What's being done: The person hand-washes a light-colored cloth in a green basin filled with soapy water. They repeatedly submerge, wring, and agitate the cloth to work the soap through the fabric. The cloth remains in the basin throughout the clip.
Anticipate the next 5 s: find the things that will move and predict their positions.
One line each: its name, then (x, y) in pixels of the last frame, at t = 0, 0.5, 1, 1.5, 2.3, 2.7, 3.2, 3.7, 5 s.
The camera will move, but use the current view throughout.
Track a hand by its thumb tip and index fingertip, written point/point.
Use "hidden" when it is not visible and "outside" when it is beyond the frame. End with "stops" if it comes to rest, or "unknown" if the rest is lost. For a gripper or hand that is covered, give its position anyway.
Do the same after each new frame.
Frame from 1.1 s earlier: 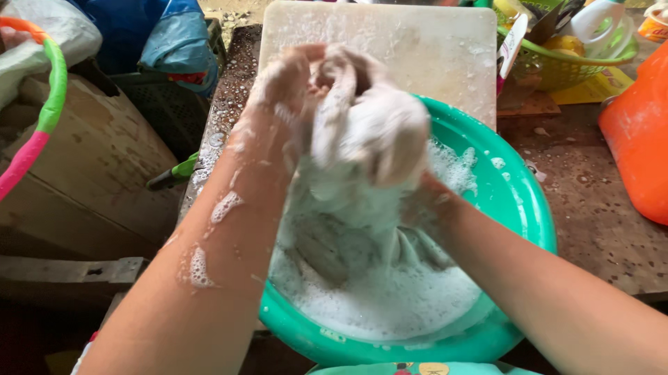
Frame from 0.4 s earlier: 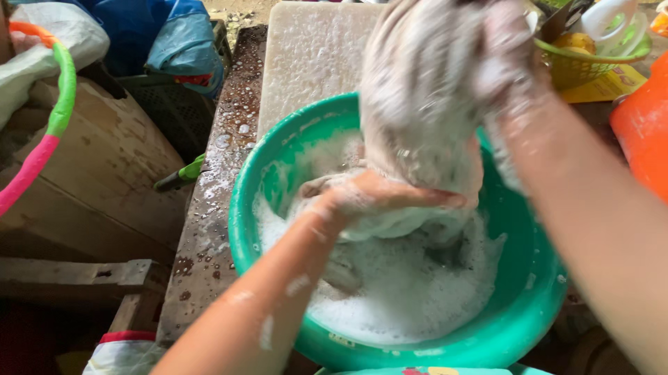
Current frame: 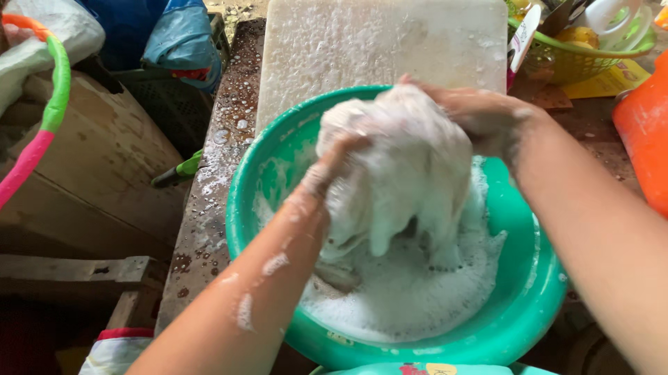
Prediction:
light-colored soapy cloth: (395, 172) (375, 200) (372, 199) (388, 171) (372, 164) (401, 149) (394, 148) (391, 142) (378, 190)
left hand: (357, 111)/(404, 112) (360, 114)/(358, 122) (396, 229)/(372, 206) (375, 109)/(409, 118) (350, 51)/(379, 70) (348, 112)/(382, 121) (357, 107)/(383, 117) (351, 25)/(413, 27) (401, 135)/(396, 118)
right hand: (411, 79)/(384, 103) (423, 150)/(416, 150) (416, 193)/(407, 177) (385, 63)/(376, 78) (394, 154)/(386, 130) (441, 47)/(425, 35) outside/(368, 22) (442, 153)/(421, 133) (444, 119)/(427, 128)

